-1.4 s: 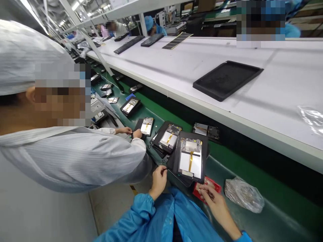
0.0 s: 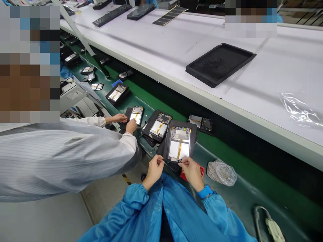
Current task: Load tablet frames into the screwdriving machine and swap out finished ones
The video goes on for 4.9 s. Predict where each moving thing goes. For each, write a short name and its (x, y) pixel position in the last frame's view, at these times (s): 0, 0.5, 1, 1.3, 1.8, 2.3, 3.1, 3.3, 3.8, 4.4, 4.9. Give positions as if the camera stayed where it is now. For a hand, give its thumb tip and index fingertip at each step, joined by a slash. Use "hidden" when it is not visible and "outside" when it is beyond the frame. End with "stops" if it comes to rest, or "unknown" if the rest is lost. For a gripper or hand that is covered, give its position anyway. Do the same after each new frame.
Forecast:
open tablet frame with yellow ribbon cable: (179, 144) (179, 144) (179, 145) (179, 145) (179, 146) (179, 146) (180, 146) (180, 147) (179, 146) (186, 146) (181, 159)
left hand: (162, 162)/(163, 159) (170, 160)/(164, 153) (172, 160)/(164, 153) (172, 160)/(165, 153) (169, 160)/(166, 154) (168, 162)/(167, 154) (169, 158)/(164, 150) (169, 159)/(166, 153) (175, 160)/(170, 156) (184, 173)/(176, 160) (172, 197)/(168, 168)
right hand: (180, 163)/(182, 164) (180, 163)/(182, 164) (185, 163)/(191, 162) (182, 163)/(191, 159) (181, 163)/(188, 160) (181, 164)/(187, 160) (184, 164)/(189, 156) (184, 165)/(193, 156) (183, 164)/(190, 159) (190, 176)/(192, 165) (180, 190)/(183, 174)

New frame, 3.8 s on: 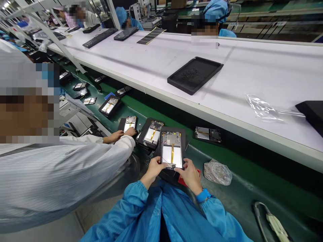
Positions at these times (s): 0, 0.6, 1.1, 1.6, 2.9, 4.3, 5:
open tablet frame with yellow ribbon cable: (172, 150) (174, 148) (169, 159) (161, 167) (152, 154) (151, 150) (148, 151)
left hand: (169, 164)/(164, 160) (173, 173)/(167, 162) (163, 196)/(159, 171) (148, 208)/(146, 179) (150, 184)/(147, 170) (150, 181)/(145, 168) (148, 179)/(144, 169)
right hand: (178, 167)/(183, 161) (179, 175)/(181, 165) (171, 189)/(174, 175) (157, 206)/(163, 191) (168, 186)/(167, 175) (158, 184)/(156, 188) (160, 178)/(171, 178)

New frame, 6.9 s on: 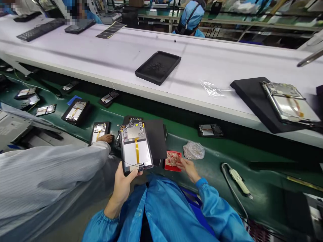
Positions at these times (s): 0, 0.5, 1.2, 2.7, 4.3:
open tablet frame with yellow ribbon cable: (136, 147) (140, 146) (143, 142) (89, 185) hidden
left hand: (137, 168)/(132, 160) (142, 167)/(138, 159) (138, 157)/(140, 152) (91, 207)/(94, 195) unknown
right hand: (178, 158)/(178, 158) (168, 153)/(165, 150) (149, 157)/(150, 151) (96, 198)/(103, 187) (127, 170)/(128, 172)

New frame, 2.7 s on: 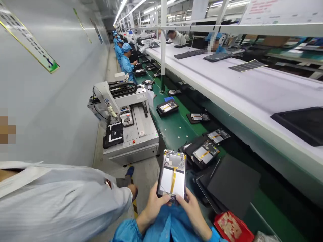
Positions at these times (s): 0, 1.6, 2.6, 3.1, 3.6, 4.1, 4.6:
open tablet frame with yellow ribbon cable: (173, 175) hidden (158, 129) (143, 124) (144, 124) (146, 124) (147, 121)
red tray of small parts: (233, 229) (233, 229) (185, 150) (172, 129) (172, 120) stops
right hand: (178, 193)/(178, 186) (182, 187)/(183, 191) unknown

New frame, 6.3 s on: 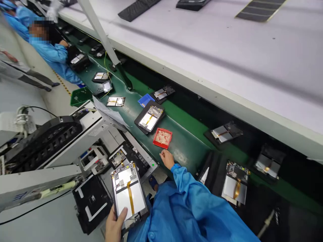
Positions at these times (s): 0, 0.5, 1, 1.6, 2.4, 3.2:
open tablet frame with yellow ribbon cable: (129, 194) (124, 197) (119, 201) (120, 197) (129, 172) (110, 190)
red tray of small parts: (163, 138) (160, 132) (160, 137) stops
right hand: (161, 152)/(162, 153) (159, 128)/(162, 130) (154, 134)/(156, 132) (122, 189)/(126, 183) (130, 169)/(136, 162) (113, 168)/(115, 166)

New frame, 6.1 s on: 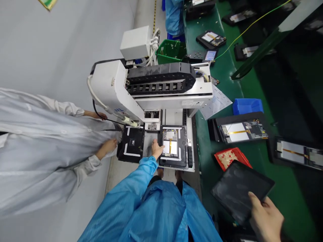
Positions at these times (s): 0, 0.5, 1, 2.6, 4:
open tablet frame with black screen: (243, 191) (242, 198) (241, 206) (156, 180) (160, 184)
left hand: (163, 146)/(158, 140) (171, 162)/(178, 153) (154, 179)/(159, 172) (150, 180)/(151, 173) (153, 184)/(154, 176)

